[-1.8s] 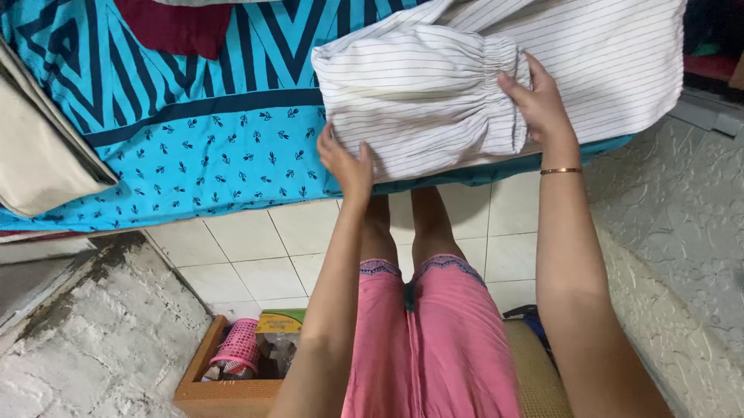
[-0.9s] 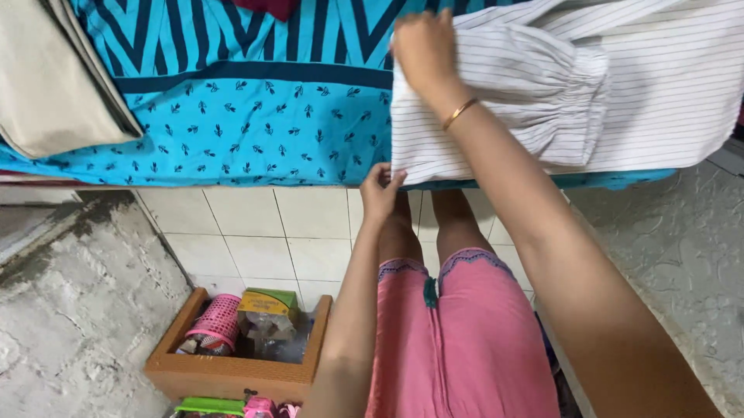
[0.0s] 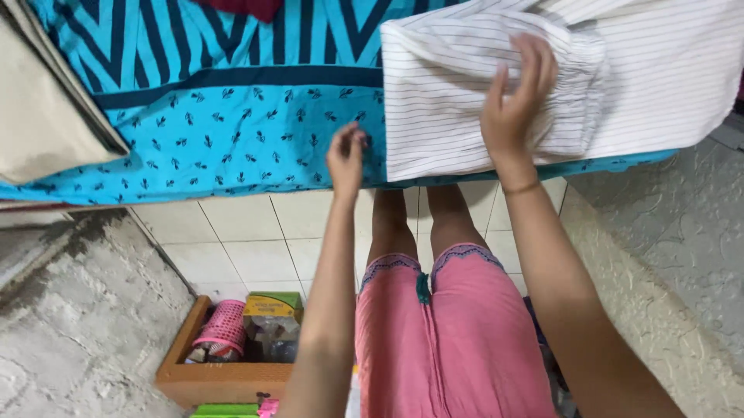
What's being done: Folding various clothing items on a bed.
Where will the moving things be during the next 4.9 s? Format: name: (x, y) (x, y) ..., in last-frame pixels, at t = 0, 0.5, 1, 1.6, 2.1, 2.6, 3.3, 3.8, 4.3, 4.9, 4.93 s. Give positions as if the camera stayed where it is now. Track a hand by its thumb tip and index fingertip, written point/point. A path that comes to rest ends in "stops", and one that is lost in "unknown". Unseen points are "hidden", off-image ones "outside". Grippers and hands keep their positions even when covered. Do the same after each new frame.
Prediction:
white pinstriped pants: (541, 87) (546, 104) (528, 103) (479, 100) (595, 87) (568, 68) (593, 61) (581, 83) (522, 61) (412, 42) (414, 42)
left hand: (359, 136)/(357, 125) (392, 34)/(387, 35) (362, 18)/(357, 41) (247, 11)/(274, 24) outside unknown
right hand: (497, 63)/(506, 39) (417, 184)/(418, 155) (413, 183)/(401, 154) (404, 217)/(404, 183) (569, 197)/(567, 172) (666, 120)/(639, 112) (604, 117)/(618, 131) (570, 133)/(580, 124) (579, 99)/(604, 59) (490, 93)/(502, 85) (490, 95)/(502, 89)

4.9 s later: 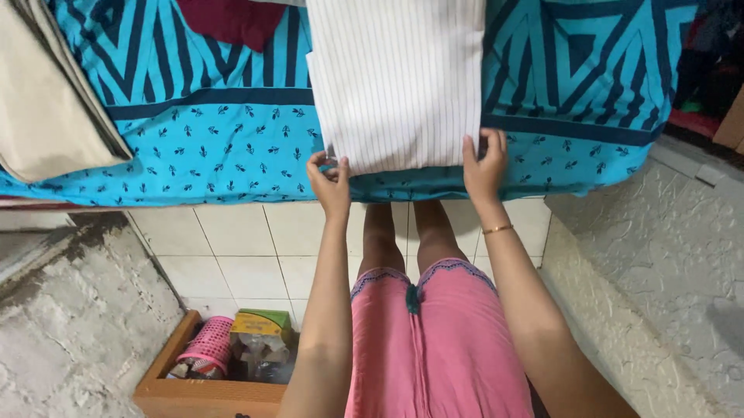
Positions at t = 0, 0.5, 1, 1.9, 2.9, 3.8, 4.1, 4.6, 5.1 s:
white pinstriped pants: (398, 81) (411, 115) (410, 114) (411, 97) (399, 104) (404, 102) (399, 96) (405, 101) (400, 105)
left hand: (345, 156)/(327, 151) (366, 203)/(361, 201) (345, 96)/(341, 89) (319, 24)/(315, 31) (321, 41)/(323, 48) (335, 40)/(317, 33) (404, 136)/(391, 100) (357, 105)/(334, 75) (360, 148)/(342, 115)
right hand: (466, 135)/(477, 130) (474, 176)/(480, 175) (490, 61)/(514, 34) outside/(495, 6) (443, 119)/(454, 96) (421, 33)/(435, 20) (391, 113)/(395, 76) (478, 75)/(505, 35) (423, 124)/(429, 87)

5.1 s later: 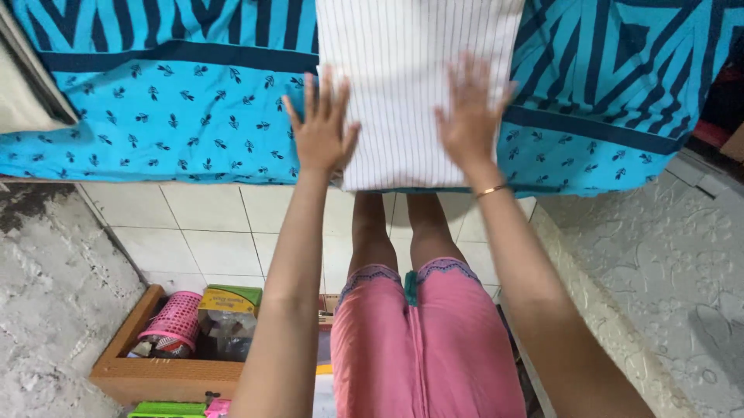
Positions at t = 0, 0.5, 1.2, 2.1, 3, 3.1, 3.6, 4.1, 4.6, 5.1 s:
white pinstriped pants: (413, 81) (417, 83) (414, 77) (421, 100) (376, 321) (346, 362) outside outside outside outside
left hand: (362, 125)/(345, 84) (386, 34)/outside (326, 106)/(312, 100) (359, 139)/(341, 109) (253, 384)/(190, 334) outside/(160, 376) outside outside outside outside
right hand: (434, 107)/(448, 65) (387, 74)/(392, 22) (485, 100)/(501, 83) (468, 135)/(482, 112) (492, 372)/(508, 294) (474, 407)/(490, 321) outside outside outside outside

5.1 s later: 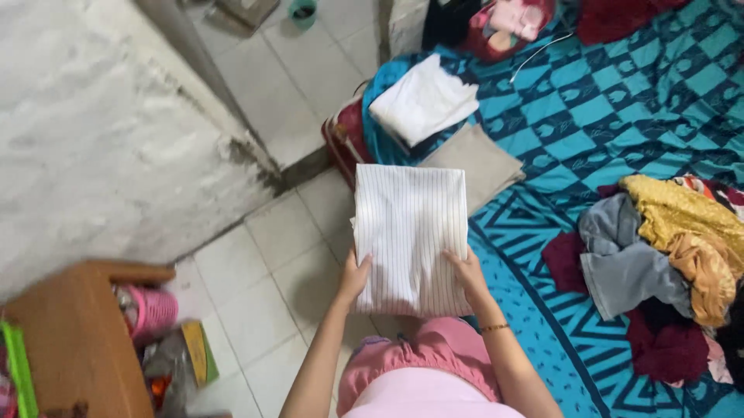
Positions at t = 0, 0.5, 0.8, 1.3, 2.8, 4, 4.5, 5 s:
white pinstriped pants: (412, 238) (427, 212) (430, 236) (452, 219) (461, 205) (457, 198) stops
left hand: (369, 254)/(363, 241) (394, 187)/(392, 175) (408, 195)/(406, 183) (431, 169)/(429, 158) (422, 197)/(433, 194) (460, 231)/(475, 234) (485, 305)/(500, 311) outside
right hand: (444, 252)/(447, 241) (463, 202)/(469, 195) (461, 223)/(469, 221) (466, 208)/(476, 210) (459, 253)/(475, 256) (477, 299)/(497, 309) (490, 378)/(512, 395) outside

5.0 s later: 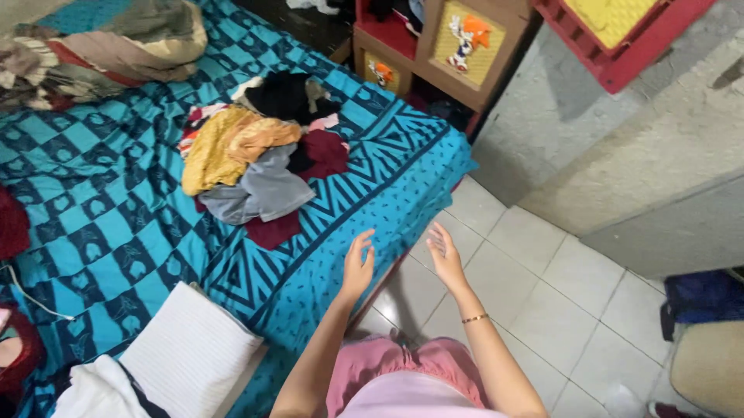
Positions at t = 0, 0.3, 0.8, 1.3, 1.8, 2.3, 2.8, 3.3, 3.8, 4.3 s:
maroon garment: (322, 154) (322, 154) (322, 154) (322, 154) (322, 154) (322, 154) (322, 154) (322, 154) (326, 139) (327, 114)
left hand: (371, 248)/(372, 231) (409, 234)/(409, 215) (442, 185)/(442, 166) (463, 102)/(461, 84) (449, 40)/(444, 23) (397, 42)/(387, 30) (364, 76)/(353, 71) (342, 122)/(332, 121) (340, 141)/(334, 146) (348, 109)/(343, 115)
right hand: (429, 240)/(435, 222) (460, 224)/(466, 206) (485, 172)/(493, 155) (501, 96)/(507, 80) (482, 35)/(485, 20) (423, 20)/(418, 9) (376, 42)/(368, 35) (358, 74)/(351, 69) (355, 88)/(348, 83) (336, 96)/(337, 95)

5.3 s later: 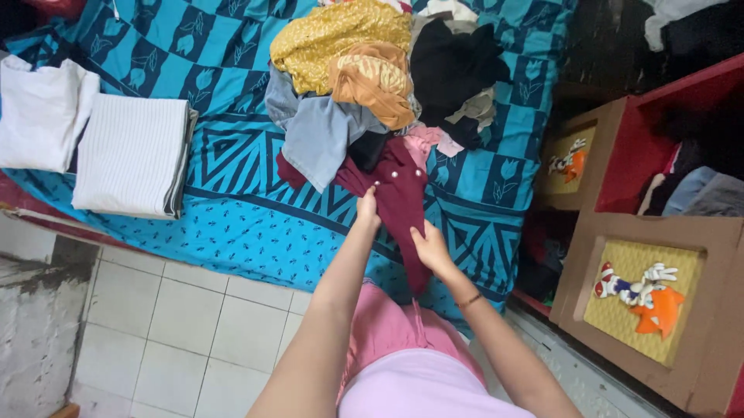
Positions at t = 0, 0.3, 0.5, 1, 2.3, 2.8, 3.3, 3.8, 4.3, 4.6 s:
maroon garment: (398, 197) (402, 206) (401, 203) (452, 258) (493, 237) (438, 216) (433, 219) (442, 204) (460, 220) (469, 215)
left hand: (375, 183)/(379, 179) (380, 187)/(394, 181) (389, 189)/(407, 187) (471, 265)/(469, 257) (435, 234)/(438, 205) (423, 258)/(449, 224) (424, 245)/(440, 227) (417, 225)/(430, 204) (418, 195)/(429, 185) (421, 198)/(426, 193)
right hand: (412, 227)/(409, 218) (425, 241)/(420, 228) (441, 239)/(437, 224) (445, 224)/(444, 215) (579, 278)/(554, 259) (463, 274)/(450, 243) (457, 247)/(453, 212) (520, 225)/(518, 208) (585, 240)/(576, 222) (605, 264)/(615, 217)

